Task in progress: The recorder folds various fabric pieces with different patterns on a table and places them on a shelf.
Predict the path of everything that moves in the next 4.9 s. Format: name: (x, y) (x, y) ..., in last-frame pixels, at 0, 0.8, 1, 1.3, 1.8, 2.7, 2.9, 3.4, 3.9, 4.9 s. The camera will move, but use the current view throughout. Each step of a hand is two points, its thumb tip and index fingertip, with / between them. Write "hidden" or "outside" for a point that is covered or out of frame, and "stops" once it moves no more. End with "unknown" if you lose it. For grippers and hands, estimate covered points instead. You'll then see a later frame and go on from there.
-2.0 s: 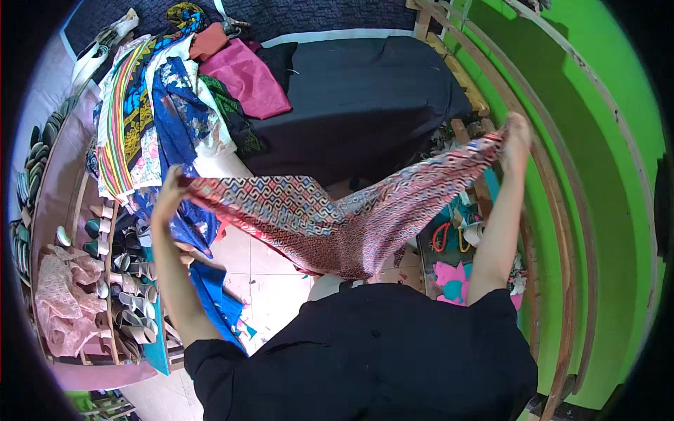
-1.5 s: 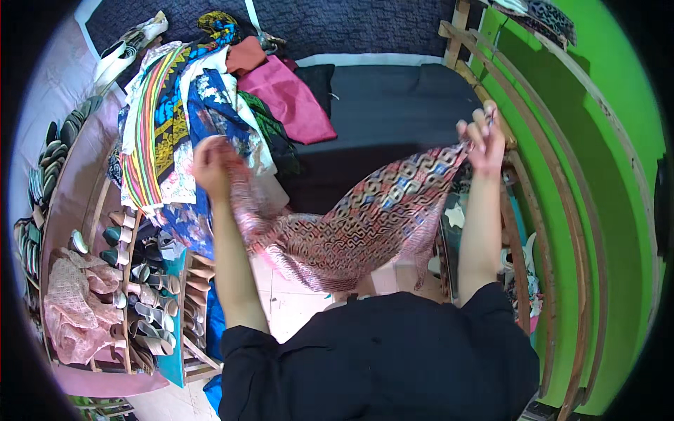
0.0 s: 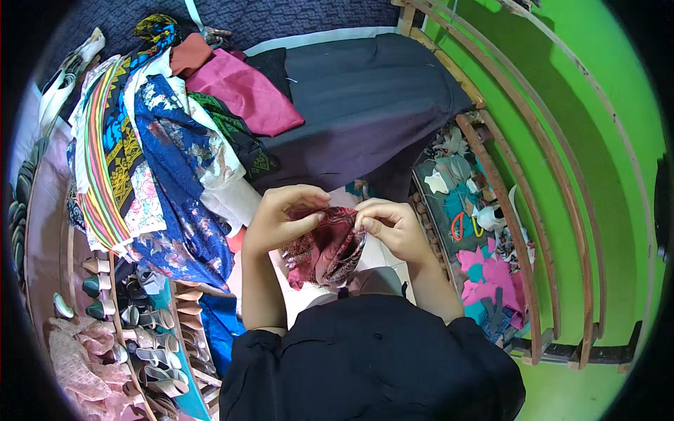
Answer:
red, white and blue geometric-patterned fabric: (326, 249) (346, 257) (344, 260) (349, 266) (343, 271) (352, 168) (342, 149) (323, 164) (356, 159) (361, 99)
left hand: (323, 218)/(325, 196) (339, 217)/(350, 222) (340, 215)/(335, 214) (356, 230)/(344, 232) (357, 229)/(371, 218) outside outside (207, 46)/(201, 50) (236, 80)/(239, 80) outside
right hand: (362, 224)/(356, 231) (367, 209)/(357, 207) (370, 214)/(360, 209) (369, 221)/(366, 213) (367, 226)/(384, 212) (333, 197)/(356, 168) (325, 192)/(348, 163) (446, 197)/(448, 179) (503, 139)/(499, 130) (473, 18)/(513, 8)

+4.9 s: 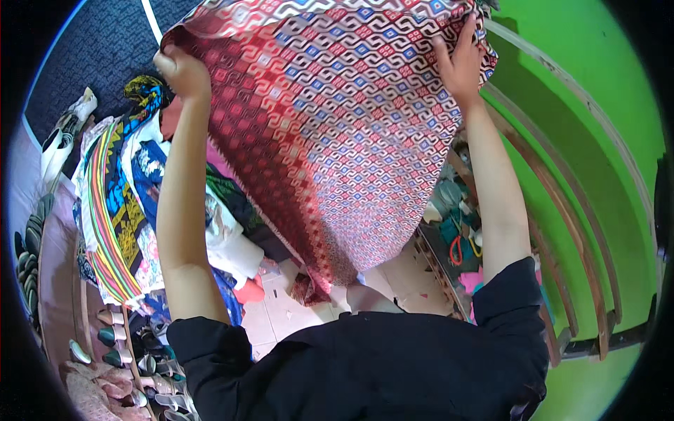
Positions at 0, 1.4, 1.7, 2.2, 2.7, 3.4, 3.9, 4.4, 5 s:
red, white and blue geometric-patterned fabric: (342, 147) (333, 169) (332, 162) (345, 197) (345, 195) (339, 199) (343, 198) (341, 189) (347, 210)
left hand: (169, 45)/(173, 49) (247, 109)/(244, 110) (243, 156)/(240, 156) (286, 283)/(267, 280) (298, 259)/(293, 251) (296, 288)/(294, 285) (281, 250)/(282, 243) (263, 282)/(266, 276) (273, 319)/(273, 311)
right hand: (437, 41)/(473, 19) (360, 91)/(359, 85) (406, 129)/(404, 122) (438, 191)/(454, 173) (424, 206)/(422, 200) (427, 227)/(424, 222) (415, 203)/(411, 202) (443, 185)/(435, 182) (443, 222)/(436, 222)

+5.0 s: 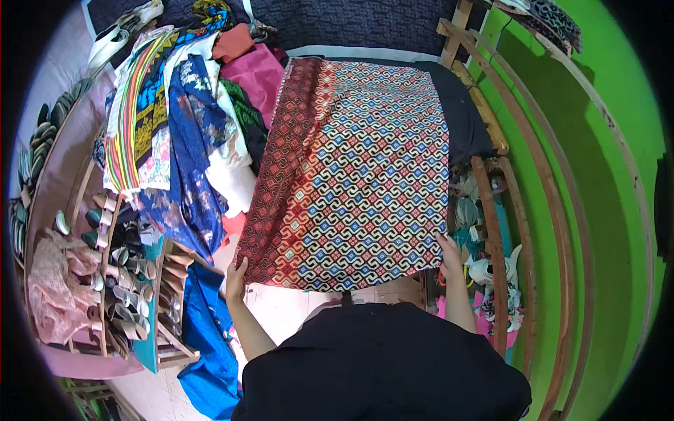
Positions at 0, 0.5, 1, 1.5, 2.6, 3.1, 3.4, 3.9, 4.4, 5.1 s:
red, white and blue geometric-patterned fabric: (351, 184) (347, 189) (313, 322) (306, 259) (322, 160) (324, 149) (324, 129) (343, 176) (348, 146) (347, 149)
left hand: (245, 257)/(249, 250) (239, 264)/(243, 258) (175, 268)/(179, 260) (160, 179)/(171, 181) (162, 64)/(170, 58) (175, 49)/(178, 45) (186, 37)/(189, 38) (213, 73)/(210, 73) (248, 70)/(243, 68) (226, 198)/(223, 195)
right hand: (438, 234)/(432, 231) (447, 249)/(440, 247) (449, 248)/(445, 242) (459, 169)/(453, 169) (504, 67)/(504, 71) (489, 63)/(494, 56) (469, 40)/(479, 34) (458, 78)/(467, 70) (419, 95)/(424, 100) (446, 149)/(452, 151)

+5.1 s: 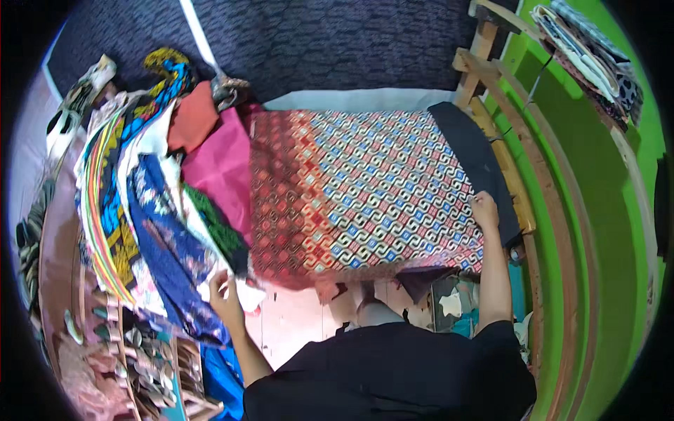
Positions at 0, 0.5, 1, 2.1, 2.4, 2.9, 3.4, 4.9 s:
red, white and blue geometric-patterned fabric: (358, 200) (361, 199) (372, 191) (361, 237) (365, 249) (355, 247) (359, 267) (356, 185)
left hand: (230, 277)/(226, 273) (312, 271)/(283, 260) (325, 305)/(319, 301) (311, 330)/(312, 303) (370, 366)/(369, 333) (317, 347)/(326, 336) (273, 261)/(262, 272) (290, 81)/(266, 72)
right hand: (467, 200)/(473, 201) (403, 266)/(410, 248) (401, 299)/(402, 287) (375, 324)/(368, 321) (399, 312)/(388, 304) (365, 360)/(357, 346) (419, 290)/(416, 297) (364, 84)/(382, 68)

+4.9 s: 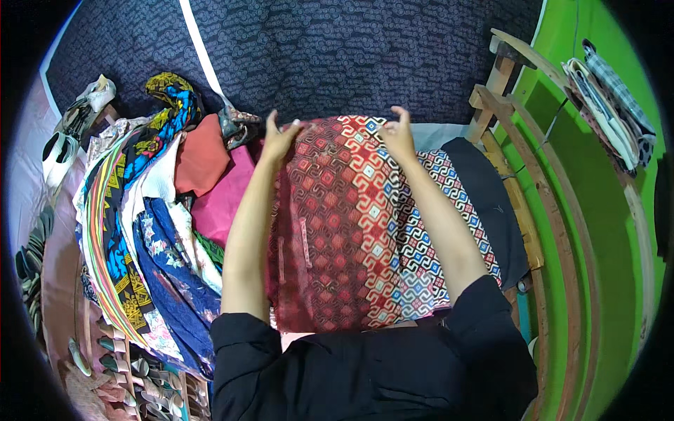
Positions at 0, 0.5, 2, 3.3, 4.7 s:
red, white and blue geometric-patterned fabric: (369, 232) (375, 245) (377, 243) (372, 236) (376, 234)
left hand: (301, 124)/(275, 112) (306, 156)/(293, 140) (303, 319)/(305, 325) (286, 300)/(291, 293) (303, 299)/(292, 294)
right hand: (375, 127)/(393, 109) (378, 166)/(391, 151) (429, 302)/(431, 292) (486, 285)/(484, 282) (490, 287)/(496, 279)

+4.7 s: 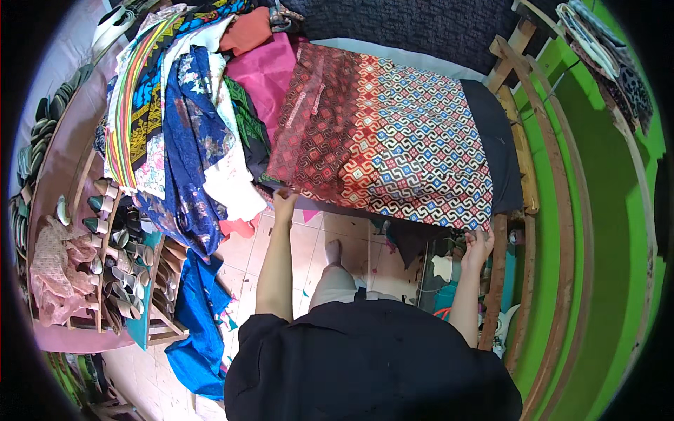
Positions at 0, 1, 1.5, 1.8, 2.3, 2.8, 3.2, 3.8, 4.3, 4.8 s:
red, white and blue geometric-patterned fabric: (381, 139) (386, 150) (377, 113) (367, 125) (372, 140) (373, 131) (395, 39) (391, 152) (396, 137) (382, 148)
left hand: (296, 191)/(287, 187) (214, 180)/(210, 173) (266, 59)/(263, 58) (293, 69)/(289, 67) (325, 99)/(333, 79) (305, 85)/(308, 79) (290, 2)/outside (271, 180)/(280, 172) (259, 122)/(262, 122) (287, 105)/(279, 97)
right hand: (480, 227)/(487, 225) (526, 219)/(526, 210) (505, 108)/(502, 101) (465, 99)/(462, 96) (428, 115)/(426, 95) (455, 121)/(453, 115) (514, 74)/(508, 67) (484, 223)/(480, 210) (505, 186)/(508, 185) (471, 143)/(479, 141)

